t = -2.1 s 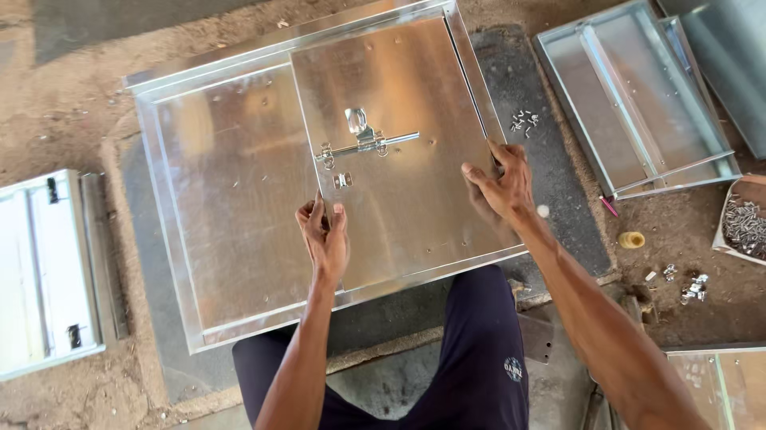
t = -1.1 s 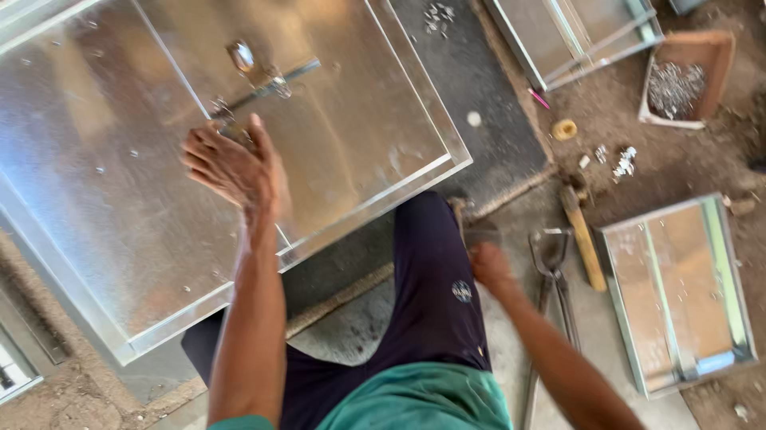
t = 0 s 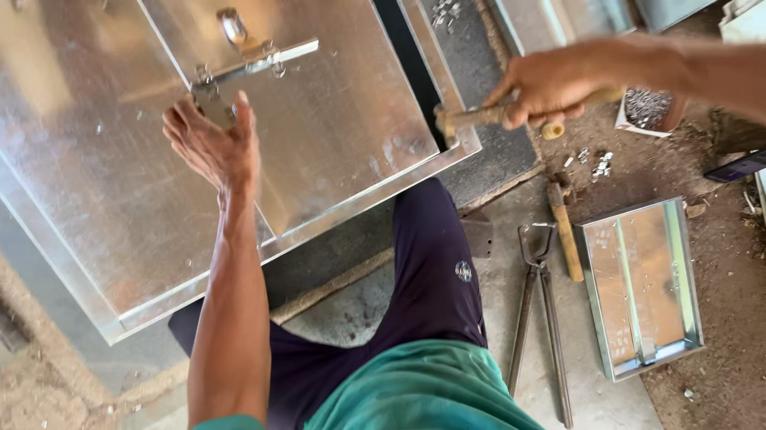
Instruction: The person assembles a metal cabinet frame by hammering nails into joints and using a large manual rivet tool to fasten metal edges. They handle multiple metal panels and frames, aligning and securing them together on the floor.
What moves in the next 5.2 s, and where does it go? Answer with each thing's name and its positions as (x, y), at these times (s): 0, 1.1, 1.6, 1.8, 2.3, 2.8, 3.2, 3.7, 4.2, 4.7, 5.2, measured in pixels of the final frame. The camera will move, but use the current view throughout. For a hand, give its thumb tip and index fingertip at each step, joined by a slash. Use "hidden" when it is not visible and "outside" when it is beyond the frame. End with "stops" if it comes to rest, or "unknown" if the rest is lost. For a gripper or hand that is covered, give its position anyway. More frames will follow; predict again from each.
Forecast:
metal door panel with bolt latch: (293, 86) (328, 87) (301, 71) (210, 97) (176, 100) (282, 62) (311, 59) (320, 53) stops
small hammer with thin wooden handle: (509, 112) (508, 250) (508, 250) (508, 250) (508, 250) (508, 250) (508, 250) (492, 245) outside outside (478, 125)
hammer with thick yellowish handle: (565, 229) (555, 213) (534, 230) (467, 227) (422, 234) (512, 258) (503, 255) (504, 264) stops
left hand: (245, 95)/(200, 99) (276, 184)/(265, 187) (249, 88)/(242, 97) (164, 142)/(164, 146) (125, 152)/(108, 167) (238, 99)/(188, 97) (267, 95)/(217, 82) (266, 107)/(219, 90) (391, 12)/outside (386, 22)/(388, 11) (283, 5)/outside
right hand: (505, 123)/(494, 114) (548, 211)/(557, 198) (522, 236)/(537, 195) (449, 244)/(460, 200) (420, 233)/(418, 202) (499, 260)/(513, 232) (497, 269)/(511, 247) (455, 258)/(471, 251) (498, 67)/(491, 71) outside (475, 164)/(471, 162)

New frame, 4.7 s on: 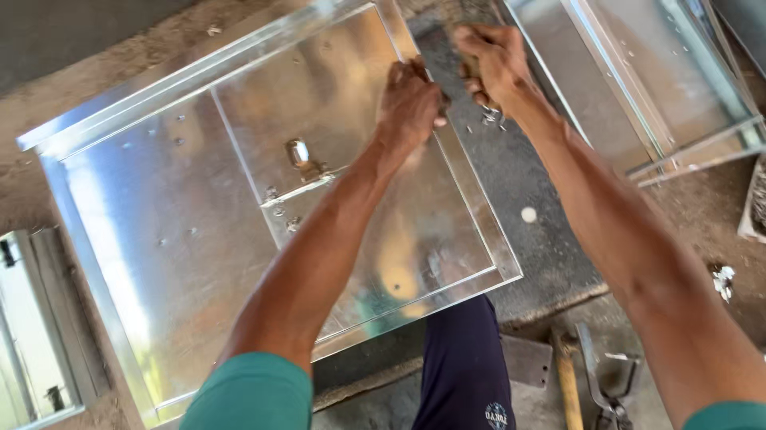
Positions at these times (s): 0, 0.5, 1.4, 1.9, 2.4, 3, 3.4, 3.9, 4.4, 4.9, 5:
small hammer with thin wooden handle: (473, 54) (524, 253) hidden hidden (439, 347) (550, 429) stops
pink marker pen: (612, 196) (612, 196) (612, 196) (612, 196) (612, 196) (612, 196) (612, 196) (612, 200) (617, 408) (519, 286) (425, 234)
small metal latch bracket: hidden hidden hidden hidden hidden hidden (721, 283) (536, 324) (442, 303) (335, 280) (270, 264)
left hand: (434, 126)/(436, 114) (330, 124)/(301, 91) (102, 211)/(116, 209) (109, 205)/(100, 201) (219, 242)/(190, 216) (516, 377)/(516, 362) (533, 339)/(514, 294) (519, 325)/(527, 321) (536, 339)/(537, 333) (347, 281)/(340, 275) (282, 256)/(280, 248)
right hand: (457, 39)/(448, 37) (538, 268)/(535, 261) (62, 154)/(65, 139) (70, 165)/(67, 139) (463, 370)/(484, 333) (618, 355)/(621, 363) (706, 257)/(703, 251) (619, 186)/(625, 180) (606, 400)/(610, 390) (500, 293)/(512, 272) (410, 245)/(417, 217)

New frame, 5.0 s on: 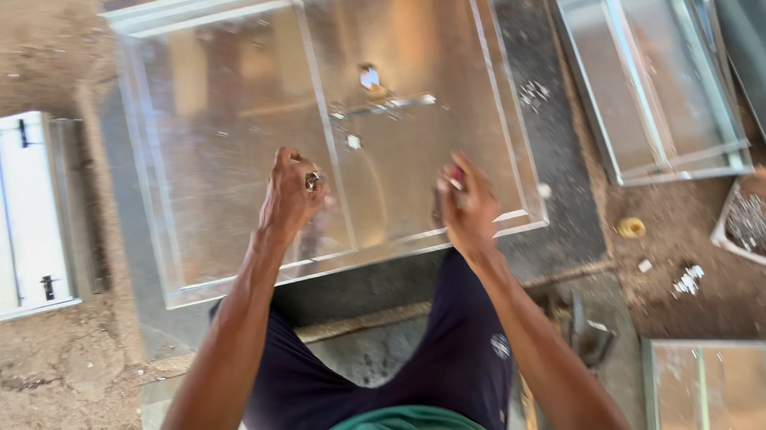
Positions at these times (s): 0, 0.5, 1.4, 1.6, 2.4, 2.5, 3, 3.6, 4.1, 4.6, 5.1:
metal door panel with bolt latch: (409, 107) (409, 107) (409, 107) (409, 107) (409, 107) (409, 107) (405, 96) (235, 143) (254, 134) outside hidden
pink marker pen: (456, 179) (399, 59) (337, 101) (334, 102) (338, 121) (338, 120) (399, 67) hidden hidden (213, 297) (542, 260)
small metal latch bracket: (312, 180) (310, 156) (326, 123) (324, 122) (322, 120) (320, 120) (331, 155) hidden hidden hidden hidden
left hand: (325, 176)/(324, 168) (307, 160)/(307, 153) (330, 140)/(319, 111) (328, 140)/(318, 110) (329, 137)/(321, 109) (325, 138)/(318, 111) (361, 164)/(318, 147) (189, 216)/(184, 174) (227, 182)/(217, 197) outside (243, 407)/(193, 413)
right hand: (446, 183)/(457, 157) (388, 83)/(407, 38) (328, 105)/(326, 99) (324, 107)/(322, 102) (325, 125)/(324, 120) (327, 126)/(326, 120) (414, 109)/(379, 95) (361, 140)/(364, 146) (340, 144)/(352, 154) (206, 322)/(201, 316) (535, 274)/(529, 267)

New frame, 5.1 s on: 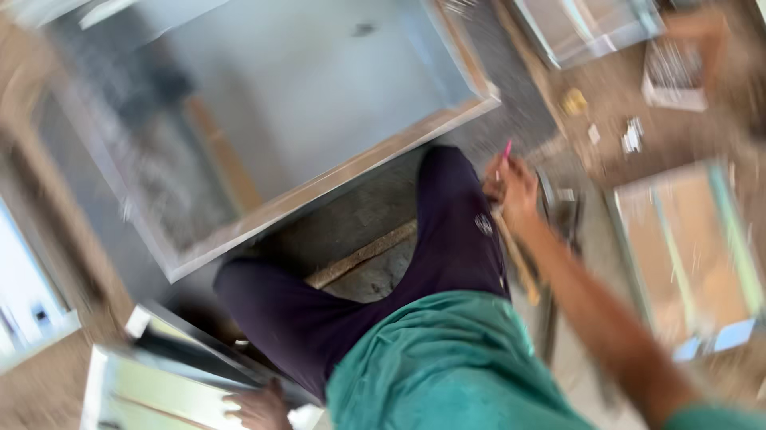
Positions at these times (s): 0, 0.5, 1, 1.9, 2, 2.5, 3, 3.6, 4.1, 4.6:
long iron riveting tongs: (557, 275) (557, 275) (573, 279) (639, 292) (693, 231) hidden outside (305, 60) (325, 41) (325, 52)
pink marker pen: (506, 153) (547, 93) stops
left hand: (270, 375)/(223, 393) (230, 255)/(214, 245) (316, 221)/(294, 209) (502, 275)/(487, 279) (533, 225)/(518, 240) unknown
right hand: (502, 161)/(496, 159) (517, 190)/(522, 181) (556, 340)/(586, 331) outside outside unknown

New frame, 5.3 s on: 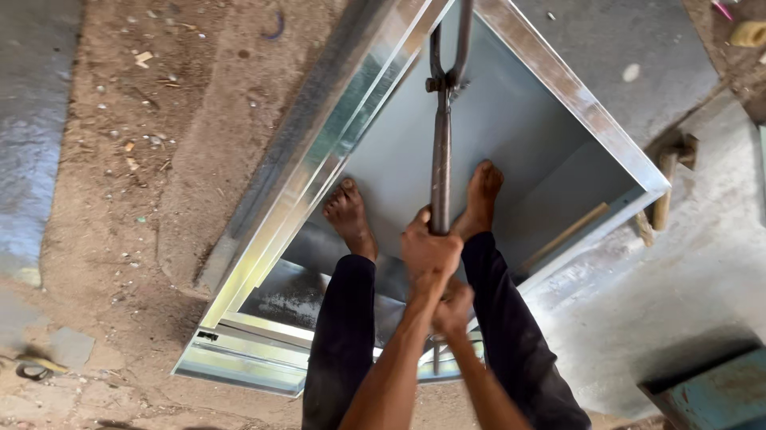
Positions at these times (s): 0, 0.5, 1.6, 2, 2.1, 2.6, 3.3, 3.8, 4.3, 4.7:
long iron riveting tongs: (442, 167) (470, 172) (343, 220) (339, 215) (337, 206) (349, 214) (387, 243) (411, 290) (395, 278) (386, 255)
left hand: (439, 229)/(432, 204) (446, 190)/(467, 190) (380, 235)/(392, 185) (384, 206)/(388, 192) (383, 205)/(371, 194) (389, 243)/(382, 229) (421, 212)/(429, 178) (430, 271)/(406, 236) (379, 278)/(390, 243) (388, 271)/(401, 255)
right hand: (419, 283)/(425, 284) (466, 291)/(470, 293) (451, 272)/(472, 271) (448, 255)/(409, 224) (447, 237)/(422, 200) (468, 238)/(476, 219) (469, 316)/(464, 298) (456, 316)/(456, 308) (432, 270)/(403, 269) (411, 195)/(404, 183)

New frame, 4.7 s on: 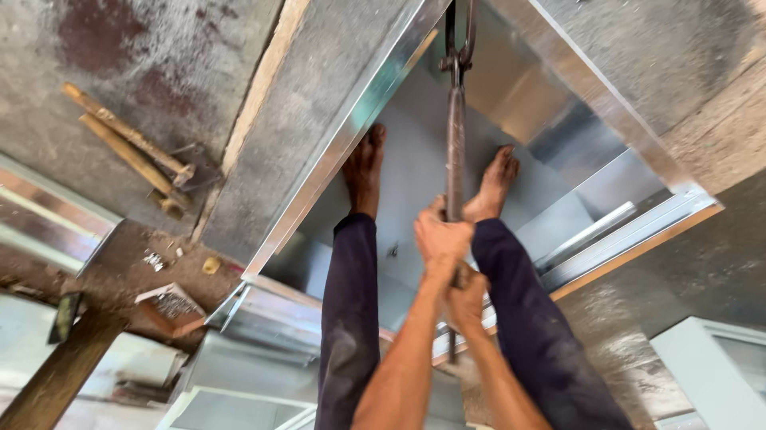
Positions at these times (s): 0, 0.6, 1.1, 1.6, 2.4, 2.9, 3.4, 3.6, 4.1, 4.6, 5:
long iron riveting tongs: (455, 149) (478, 159) (377, 269) (352, 232) (369, 194) (368, 192) (379, 225) (295, 204) (108, 58) (64, 109) (64, 109)
few small rivets: hidden hidden (333, 282) (333, 282) (333, 282) (333, 282) (333, 282) (333, 282) (330, 279) (292, 267) (307, 229)
left hand: (466, 214)/(444, 190) (466, 193)/(471, 188) (436, 256)/(457, 237) (377, 256)/(402, 194) (409, 212)/(405, 200) (413, 215)/(413, 210) (405, 236)/(421, 212) (353, 275)/(371, 248) (312, 295)/(305, 292) (278, 299)/(276, 296) (279, 279)/(280, 280)
right hand: (433, 270)/(437, 272) (491, 320)/(491, 321) (489, 339)/(497, 343) (458, 290)/(476, 293) (492, 225)/(500, 202) (485, 230)/(502, 202) (499, 306)/(501, 270) (444, 343)/(396, 303) (164, 121)/(150, 117) (214, 261)/(213, 271) (292, 252)/(295, 251)

